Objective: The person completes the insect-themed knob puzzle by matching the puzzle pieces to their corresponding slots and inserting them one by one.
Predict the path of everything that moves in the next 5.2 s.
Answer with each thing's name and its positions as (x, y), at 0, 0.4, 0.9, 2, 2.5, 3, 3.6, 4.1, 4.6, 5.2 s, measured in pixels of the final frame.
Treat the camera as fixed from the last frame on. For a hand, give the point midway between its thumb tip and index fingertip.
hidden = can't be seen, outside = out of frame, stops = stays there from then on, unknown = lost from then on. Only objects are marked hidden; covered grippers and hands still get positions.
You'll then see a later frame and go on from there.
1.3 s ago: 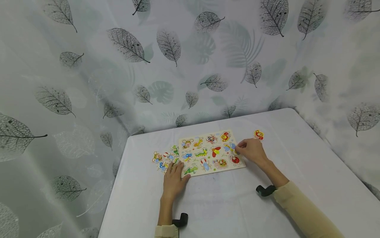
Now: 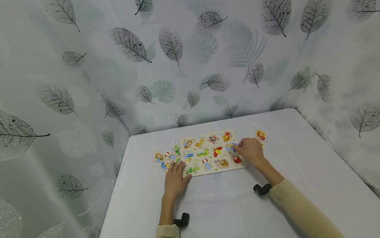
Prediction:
right hand: (238, 149) (237, 150) (236, 151) (236, 150) (235, 149) (235, 149) (238, 147) (258, 146) stops

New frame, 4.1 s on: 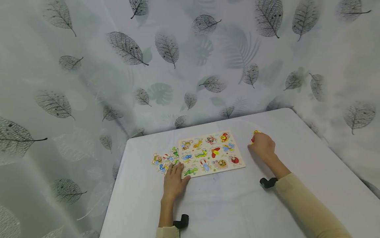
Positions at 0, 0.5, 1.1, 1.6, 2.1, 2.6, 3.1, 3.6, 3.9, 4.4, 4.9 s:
red-winged butterfly puzzle piece: (253, 139) (254, 142) (254, 144) (251, 143) (250, 142) (248, 143) (247, 144) (243, 145) (239, 146) (235, 147) (229, 148)
right hand: (255, 145) (257, 148) (257, 145) (255, 143) (255, 142) (252, 142) (251, 143) (246, 144) (242, 145) (237, 146) (231, 147)

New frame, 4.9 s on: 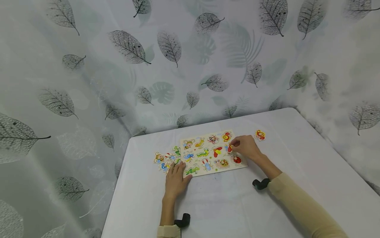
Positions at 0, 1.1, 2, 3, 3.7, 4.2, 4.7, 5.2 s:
red-winged butterfly puzzle piece: (231, 148) (222, 151) (216, 152) stops
right hand: (234, 147) (223, 149) (217, 151) (216, 150) (238, 139) (254, 134) (262, 133) (262, 135)

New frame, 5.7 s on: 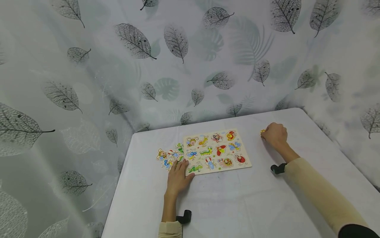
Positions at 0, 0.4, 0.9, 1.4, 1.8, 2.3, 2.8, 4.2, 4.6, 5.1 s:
red and yellow bee puzzle piece: (263, 133) (258, 133) (256, 133) (251, 134) (243, 134) (235, 136) (231, 136) stops
right hand: (267, 135) (264, 133) (261, 132) (253, 132) (246, 133) (239, 134) (235, 134) (232, 135) (231, 135) (235, 136)

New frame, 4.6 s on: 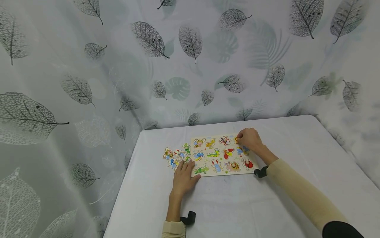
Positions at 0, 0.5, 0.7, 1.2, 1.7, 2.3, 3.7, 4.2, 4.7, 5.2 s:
yellow insect puzzle piece: hidden hidden hidden hidden hidden hidden (179, 175) (181, 170) (185, 166) (190, 163)
right hand: (240, 139) (244, 140) (248, 143) (250, 155) (251, 159) stops

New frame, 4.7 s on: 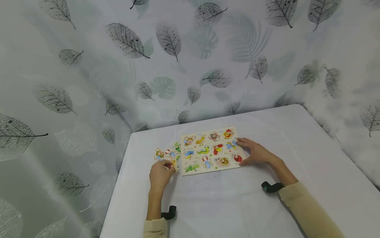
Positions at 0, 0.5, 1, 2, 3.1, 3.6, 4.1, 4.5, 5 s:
yellow insect puzzle piece: (174, 166) (179, 162) (183, 157) (192, 149) (199, 142) (201, 140) stops
left hand: (174, 168) (179, 163) (183, 159) (192, 149) (199, 144) (201, 142) stops

